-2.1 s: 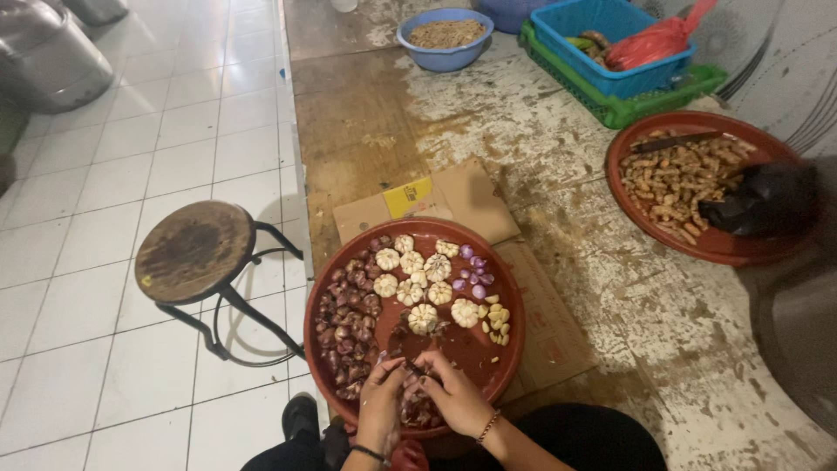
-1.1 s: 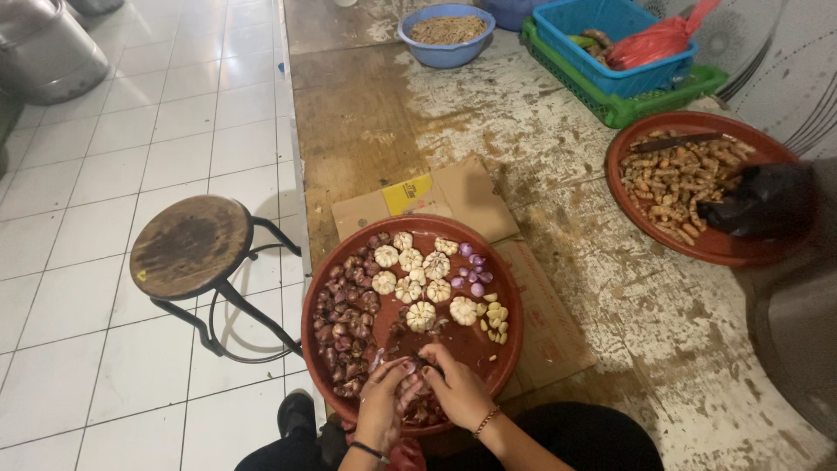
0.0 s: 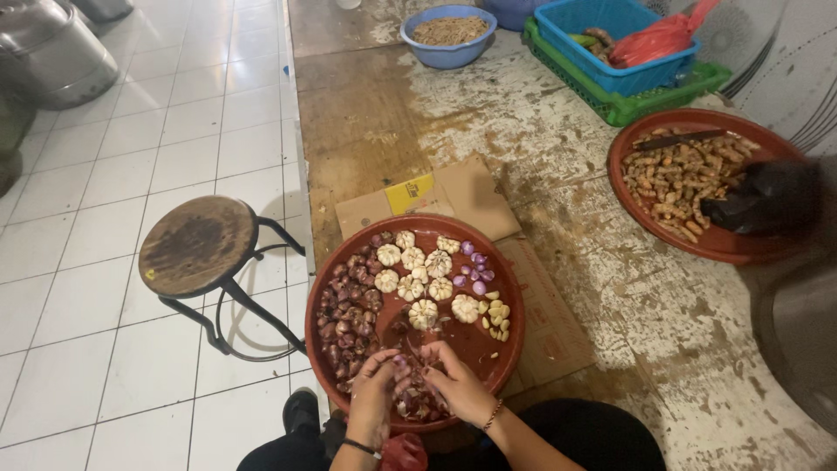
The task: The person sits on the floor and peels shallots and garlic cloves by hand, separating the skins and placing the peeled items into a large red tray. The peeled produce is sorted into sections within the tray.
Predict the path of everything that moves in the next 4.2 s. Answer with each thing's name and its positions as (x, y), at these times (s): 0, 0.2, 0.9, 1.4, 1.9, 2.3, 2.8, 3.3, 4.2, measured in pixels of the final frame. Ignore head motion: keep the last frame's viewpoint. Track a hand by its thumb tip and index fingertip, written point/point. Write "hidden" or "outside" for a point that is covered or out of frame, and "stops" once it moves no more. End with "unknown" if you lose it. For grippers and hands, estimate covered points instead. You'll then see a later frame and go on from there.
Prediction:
small knife with blue and black handle: (418, 361) (420, 368) hidden hidden (434, 381) (456, 399) (446, 360) (445, 382) (410, 368)
purple shallot: (400, 364) (409, 366) (416, 359) (416, 363) (420, 375) (432, 378) (428, 359) (395, 357) (394, 354)
left hand: (392, 361)/(395, 352) (405, 363)/(407, 355) (404, 366)/(410, 355) (410, 367)/(415, 356) (420, 377)/(420, 366) (425, 380)/(427, 368) (419, 368)/(420, 356) (393, 355)/(392, 347) (390, 362)/(394, 345)
right hand: (424, 370)/(420, 358) (423, 376)/(415, 359) (433, 373)/(427, 354) (429, 378)/(425, 359) (430, 374)/(430, 372) (443, 378)/(440, 371) (442, 362)/(440, 352) (432, 369)/(425, 358) (414, 376)/(405, 353)

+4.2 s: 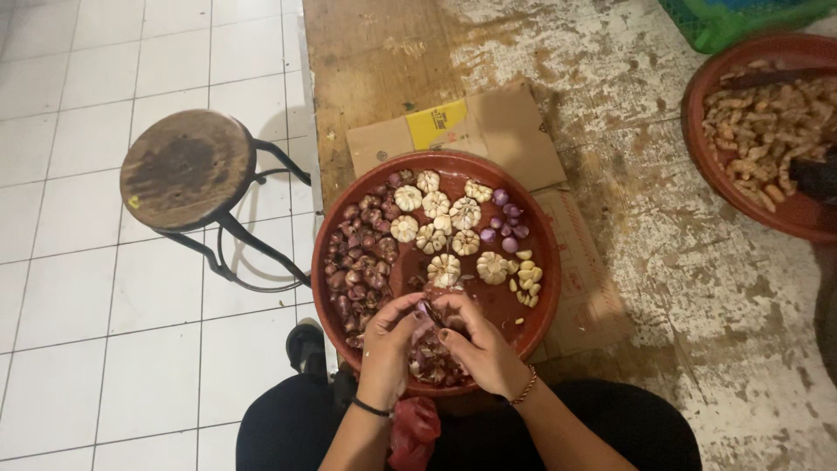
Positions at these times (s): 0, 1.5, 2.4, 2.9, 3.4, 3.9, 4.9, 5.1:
small knife with blue and black handle: (439, 324) (442, 323) (434, 341) stops
left hand: (417, 315)/(422, 297) (425, 315)/(427, 300) (412, 323)/(417, 300) (422, 332)/(420, 305) (422, 332)/(419, 309) (423, 332)/(420, 314) (409, 329)/(415, 310) (413, 330)/(420, 311)
right hand: (443, 333)/(434, 308) (446, 327)/(435, 308) (444, 355)/(431, 320) stops

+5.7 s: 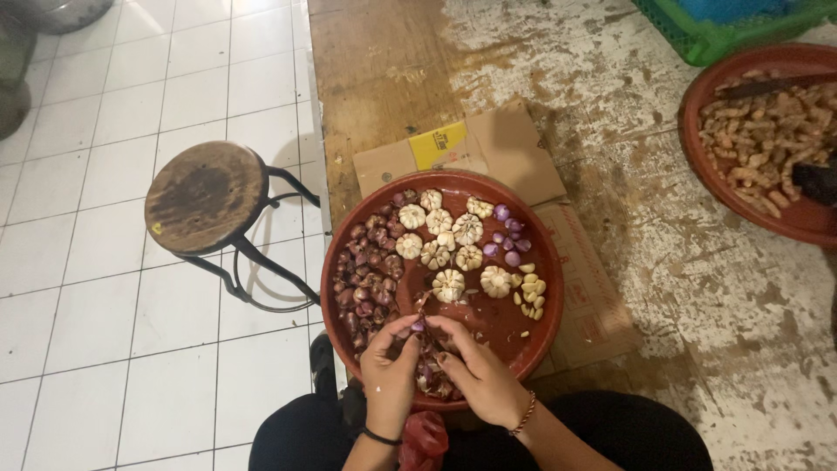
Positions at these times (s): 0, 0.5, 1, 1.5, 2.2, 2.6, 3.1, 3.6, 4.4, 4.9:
small knife with blue and black handle: hidden hidden hidden hidden (458, 370) (457, 364) (462, 364) (463, 363) (441, 345) (438, 349)
purple shallot: (418, 324) (418, 324) (425, 322) (423, 324) (420, 326) (421, 328) (416, 343) (415, 342) (415, 332) (424, 336)
right hand: (443, 359)/(429, 320) (446, 355)/(431, 321) (449, 351)/(435, 322) (446, 349)/(431, 323) (450, 350)/(434, 317) (447, 344)/(432, 319) (453, 340)/(440, 308) (453, 340)/(441, 305) (443, 348)/(433, 337) (441, 354)/(433, 332)

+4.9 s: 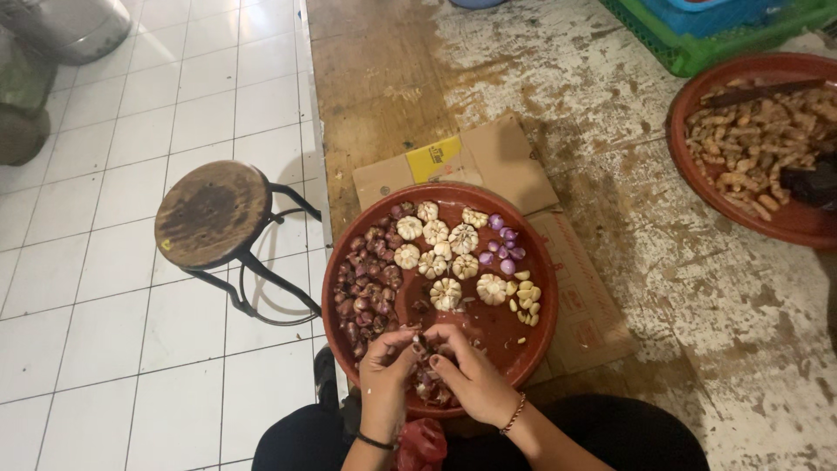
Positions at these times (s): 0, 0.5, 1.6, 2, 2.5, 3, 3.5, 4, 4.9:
small knife with blue and black handle: (430, 353) (431, 353) (428, 353) (434, 352) (456, 375) (437, 352) hidden hidden hidden

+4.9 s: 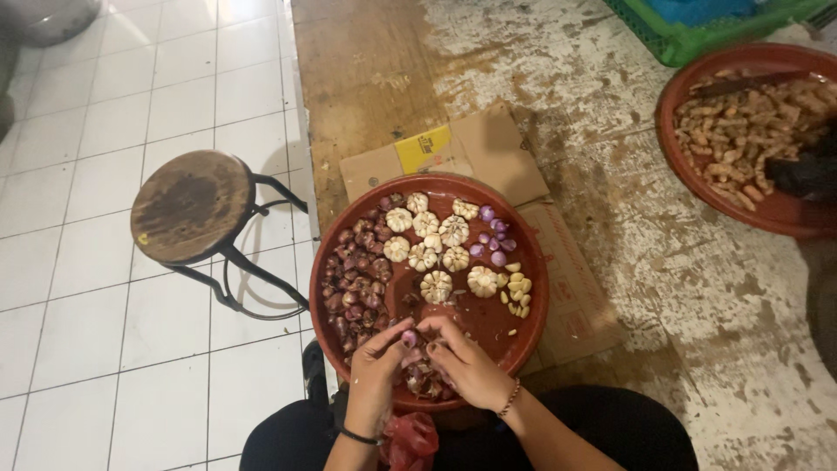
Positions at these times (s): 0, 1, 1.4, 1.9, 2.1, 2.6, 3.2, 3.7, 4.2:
small knife with blue and black handle: hidden hidden (448, 345) (462, 359) (463, 348) (442, 388) (451, 376) hidden hidden
purple shallot: (409, 338) (482, 255) stops
reddish-brown shallot: hidden hidden (373, 310) (398, 304) (391, 335) (412, 367) (415, 380) (411, 371) (428, 363)
left hand: (404, 340)/(409, 319) (476, 241)/(469, 225) (379, 313)/(376, 301) (399, 302)/(400, 297) (394, 328)/(401, 325) (415, 372)/(419, 357) (414, 381)/(420, 373) (401, 365)/(405, 354) (420, 362)/(421, 348)
right hand: (434, 348)/(421, 332) (441, 370)/(442, 355) (439, 352)/(437, 350) (452, 337)/(438, 336) (445, 355)/(444, 335) (417, 401)/(413, 342) (437, 387)/(425, 335) (445, 376)/(433, 356) (437, 375)/(436, 352)

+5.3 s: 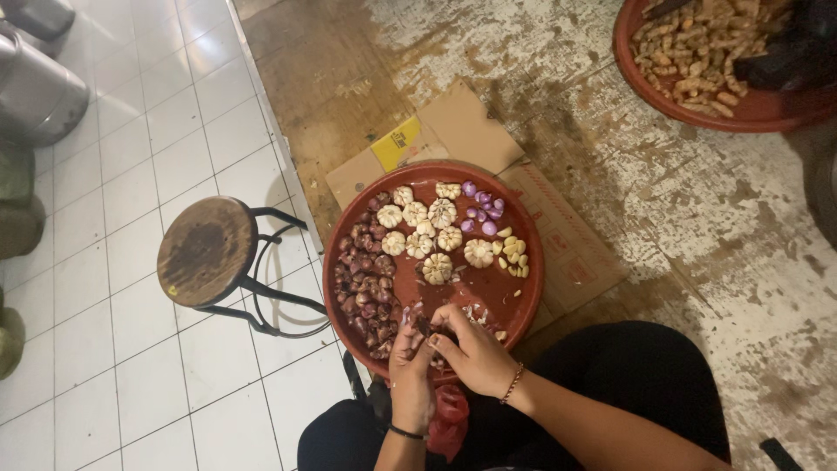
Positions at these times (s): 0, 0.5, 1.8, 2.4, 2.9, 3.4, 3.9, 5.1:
small knife with blue and black handle: hidden (459, 353) (439, 334) (439, 328) (447, 332) (442, 327) (458, 353) hidden
left hand: (432, 337)/(429, 323) (423, 337)/(420, 317) (416, 336)/(421, 327) (418, 335)/(422, 327) (416, 333)/(424, 326) (421, 333)/(426, 324) (416, 338)/(417, 323) (419, 330)/(419, 325)

